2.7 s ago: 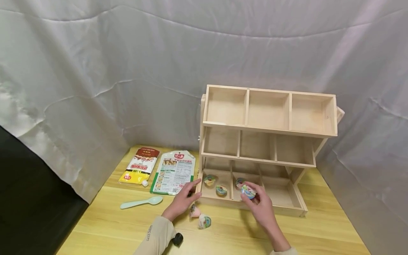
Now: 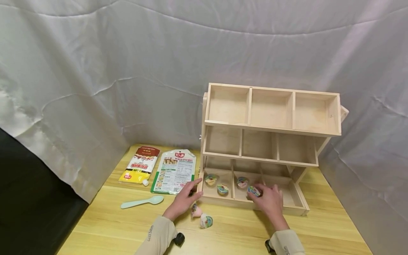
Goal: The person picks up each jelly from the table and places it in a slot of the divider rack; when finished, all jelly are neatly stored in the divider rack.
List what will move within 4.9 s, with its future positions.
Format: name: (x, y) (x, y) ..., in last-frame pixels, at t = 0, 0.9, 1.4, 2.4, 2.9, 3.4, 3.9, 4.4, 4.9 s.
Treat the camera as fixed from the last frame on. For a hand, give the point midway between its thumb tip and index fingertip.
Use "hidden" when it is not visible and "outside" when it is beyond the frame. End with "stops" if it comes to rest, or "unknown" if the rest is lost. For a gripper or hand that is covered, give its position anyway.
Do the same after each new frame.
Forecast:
right hand: (252, 189) (251, 190) (251, 190) (251, 190) (251, 190) (247, 185) (208, 214) (203, 223) (203, 223)

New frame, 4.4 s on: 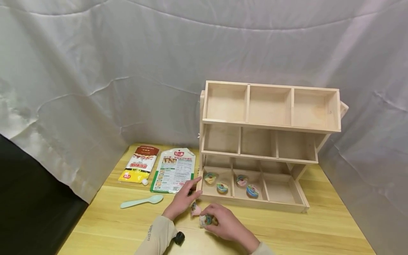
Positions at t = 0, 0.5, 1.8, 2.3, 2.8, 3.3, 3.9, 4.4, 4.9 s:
white jelly cup: (206, 220) (207, 221) (210, 213) (211, 213) (212, 213) (213, 209) (233, 192) (242, 190) (243, 190)
right hand: (202, 222) (203, 222) (208, 213) (209, 213) (209, 213) (211, 210) (233, 191) (241, 188) (241, 188)

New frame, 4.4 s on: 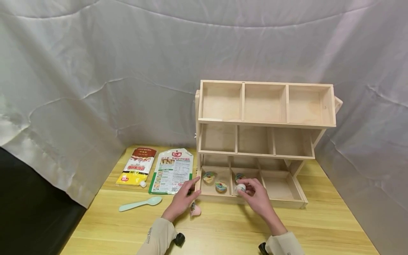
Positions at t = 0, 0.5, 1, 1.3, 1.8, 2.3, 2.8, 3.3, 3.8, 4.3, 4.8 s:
white jelly cup: (241, 188) (242, 188) (242, 190) (242, 189) (243, 190) (251, 185) (260, 181) (273, 177) (274, 177) (272, 180) (271, 181)
right hand: (239, 187) (240, 187) (239, 188) (240, 188) (241, 187) (246, 182) (255, 178) (267, 174) (268, 174) (268, 177) (268, 178)

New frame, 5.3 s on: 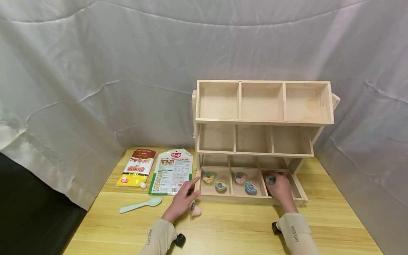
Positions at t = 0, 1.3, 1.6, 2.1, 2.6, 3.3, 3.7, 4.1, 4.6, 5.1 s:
pink jelly cup: (196, 210) (196, 210) (196, 210) (199, 213) (202, 211) (207, 204) (209, 202) (211, 200) (224, 191) (236, 188)
right hand: (267, 177) (208, 199) (196, 211) (196, 216) (199, 213) (204, 204) (206, 203) (208, 201) (222, 191) (235, 188)

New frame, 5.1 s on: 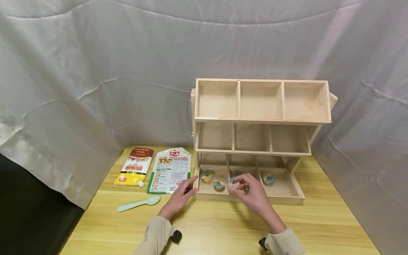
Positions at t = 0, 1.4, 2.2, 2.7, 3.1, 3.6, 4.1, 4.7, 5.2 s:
pink jelly cup: (234, 187) (261, 184) (267, 180) (284, 175) (283, 183) (280, 186) stops
right hand: (233, 187) (260, 184) (267, 178) (283, 175) (282, 182) (280, 185) stops

